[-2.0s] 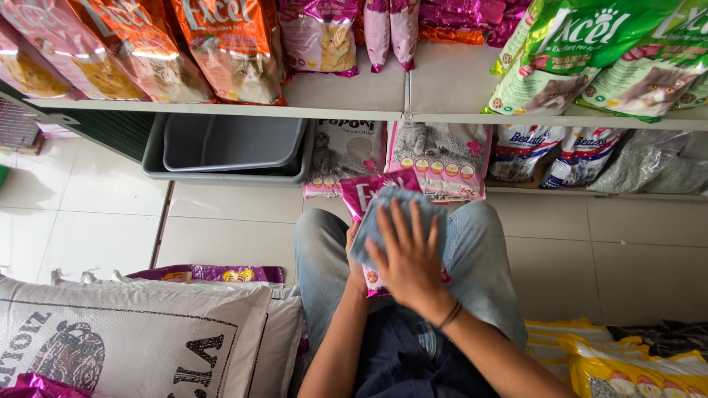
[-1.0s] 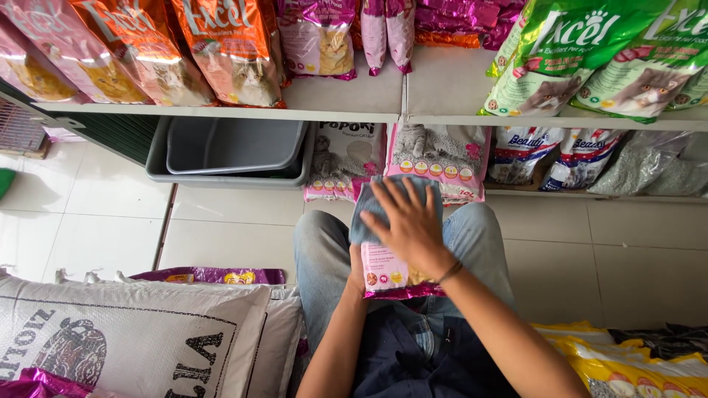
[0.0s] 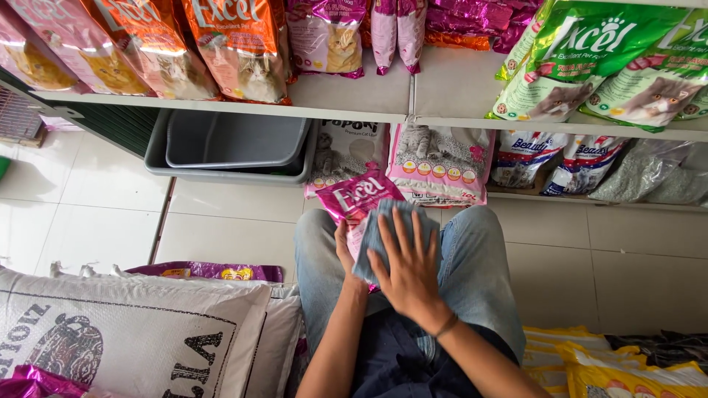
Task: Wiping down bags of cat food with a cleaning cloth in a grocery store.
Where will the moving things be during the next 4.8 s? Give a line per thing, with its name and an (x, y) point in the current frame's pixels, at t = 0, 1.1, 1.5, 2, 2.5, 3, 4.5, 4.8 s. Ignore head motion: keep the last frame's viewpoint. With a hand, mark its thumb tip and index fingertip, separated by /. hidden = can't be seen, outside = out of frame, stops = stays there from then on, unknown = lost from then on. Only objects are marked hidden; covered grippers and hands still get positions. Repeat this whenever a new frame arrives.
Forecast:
blue cleaning cloth: (394, 240) (410, 197) (408, 260) (373, 248) (401, 208) (404, 248) (435, 236) (424, 281)
magenta Excel cat food bag: (371, 224) (393, 239) (377, 230) (378, 226) (400, 247) (394, 235) (412, 281) (404, 274)
left hand: (344, 223)/(369, 214) (356, 226)/(379, 220) (346, 222)/(363, 220) (349, 234)/(366, 223) (371, 225)/(399, 222) (380, 227)/(403, 221) (416, 299)/(419, 281) (404, 291)/(409, 269)
right hand: (371, 251)/(384, 214) (409, 200)/(428, 167) (406, 272)/(418, 233) (345, 286)/(343, 252) (382, 216)/(388, 186) (396, 250)/(414, 218) (412, 265)/(431, 216) (392, 317)/(410, 261)

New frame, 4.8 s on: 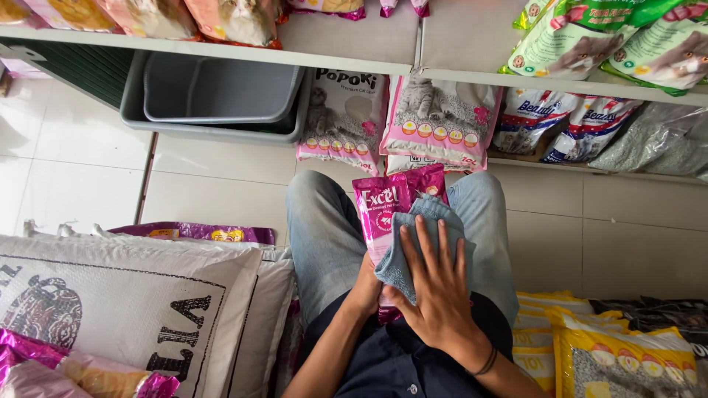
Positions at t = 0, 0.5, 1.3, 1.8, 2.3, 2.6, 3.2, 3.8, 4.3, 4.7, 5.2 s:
blue cleaning cloth: (423, 245) (404, 231) (420, 195) (463, 183) (480, 158) (461, 171) (469, 128) (468, 194) (466, 199) (469, 227) (430, 204)
magenta Excel cat food bag: (400, 238) (397, 231) (399, 218) (442, 181) (453, 118) (444, 130) (446, 160) (438, 145) (420, 183) (429, 170) (380, 214)
left hand: (400, 255)/(405, 233) (389, 251)/(393, 228) (411, 258)/(408, 224) (439, 209)/(441, 172) (452, 144)/(448, 113) (447, 168)/(449, 121) (435, 204)/(440, 150) (438, 177)/(432, 141) (425, 220)/(412, 179) (434, 202)/(358, 139) (425, 213)/(412, 165)
right hand: (387, 282)/(408, 225) (366, 261)/(364, 219) (393, 235)/(392, 183) (447, 186)/(449, 133) (476, 161)/(485, 95) (461, 179)/(472, 108) (409, 142)/(410, 63) (477, 168)/(500, 120) (448, 183)/(457, 162) (454, 216)/(469, 188) (416, 190)/(442, 129)

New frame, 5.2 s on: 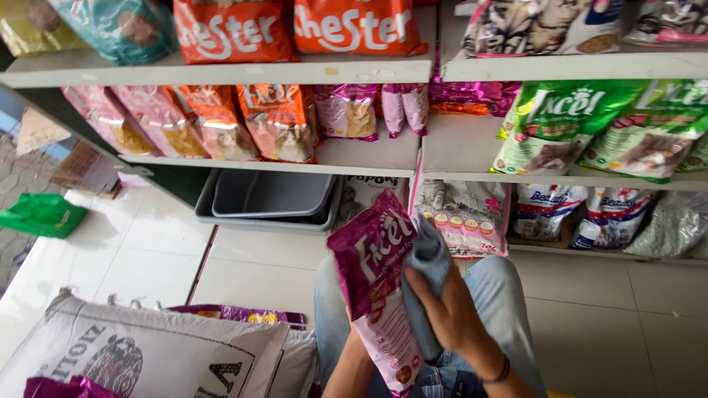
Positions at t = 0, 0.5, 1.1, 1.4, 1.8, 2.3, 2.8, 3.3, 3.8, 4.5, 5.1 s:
blue cleaning cloth: (425, 282) (295, 364) outside outside (257, 335) (447, 185) (436, 149) (436, 150) (441, 153) (474, 276) (439, 286)
magenta Excel cat food bag: (383, 290) (415, 284) outside outside outside stops
magenta Excel cat food bag: (347, 111) (347, 111) (347, 111) (347, 111) (347, 111) (347, 111) (365, 114) (367, 109) (371, 143) (437, 279) (416, 272)
left hand: (428, 292)/(417, 250) (366, 302)/(371, 277) outside outside outside (414, 156)/(396, 136) (366, 93)/(359, 86) (362, 93)/(357, 82) (368, 135)/(373, 122) (406, 221)/(386, 189) (404, 260)/(414, 242)
right hand: (411, 269)/(432, 222) (454, 319)/(448, 306) outside outside (265, 307)/(244, 324) (448, 167)/(437, 184) (427, 149)/(443, 144) (429, 149)/(445, 147) (436, 145)/(448, 149) (456, 257)/(457, 252) (440, 262)/(434, 266)

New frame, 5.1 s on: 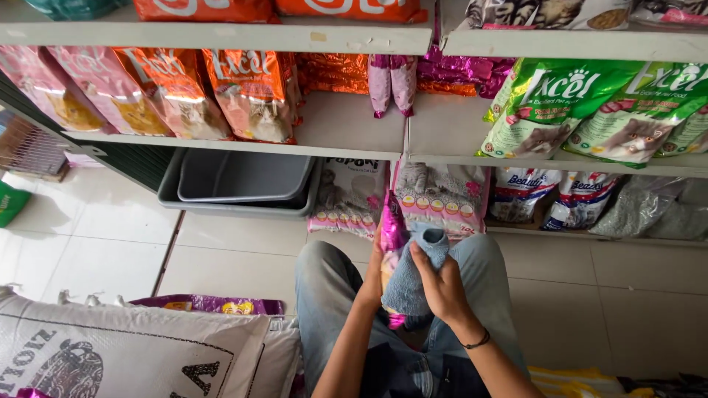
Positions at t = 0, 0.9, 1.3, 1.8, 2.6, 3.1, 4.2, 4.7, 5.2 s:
blue cleaning cloth: (416, 271) (370, 259) (372, 262) (371, 234) (369, 277) (380, 271) (381, 256) (377, 230) (395, 241)
magenta Excel cat food bag: (393, 256) (380, 251) (373, 251) (379, 258) (377, 254) (380, 253) (377, 251) (382, 258) (385, 256)
left hand: (381, 244)/(391, 226) (383, 255)/(384, 236) (338, 245)/(376, 223) (344, 244)/(365, 221) (348, 272)/(365, 238) (349, 249)/(386, 232) (353, 242)/(383, 226) (356, 238)/(376, 222) (363, 249)/(388, 238)
right hand: (417, 248)/(411, 251) (353, 272)/(368, 229) (357, 266)/(373, 228) (341, 238)/(359, 201) (342, 286)/(357, 241) (362, 272)/(381, 234) (365, 253)/(382, 222) (352, 233)/(369, 201) (373, 244)/(393, 210)

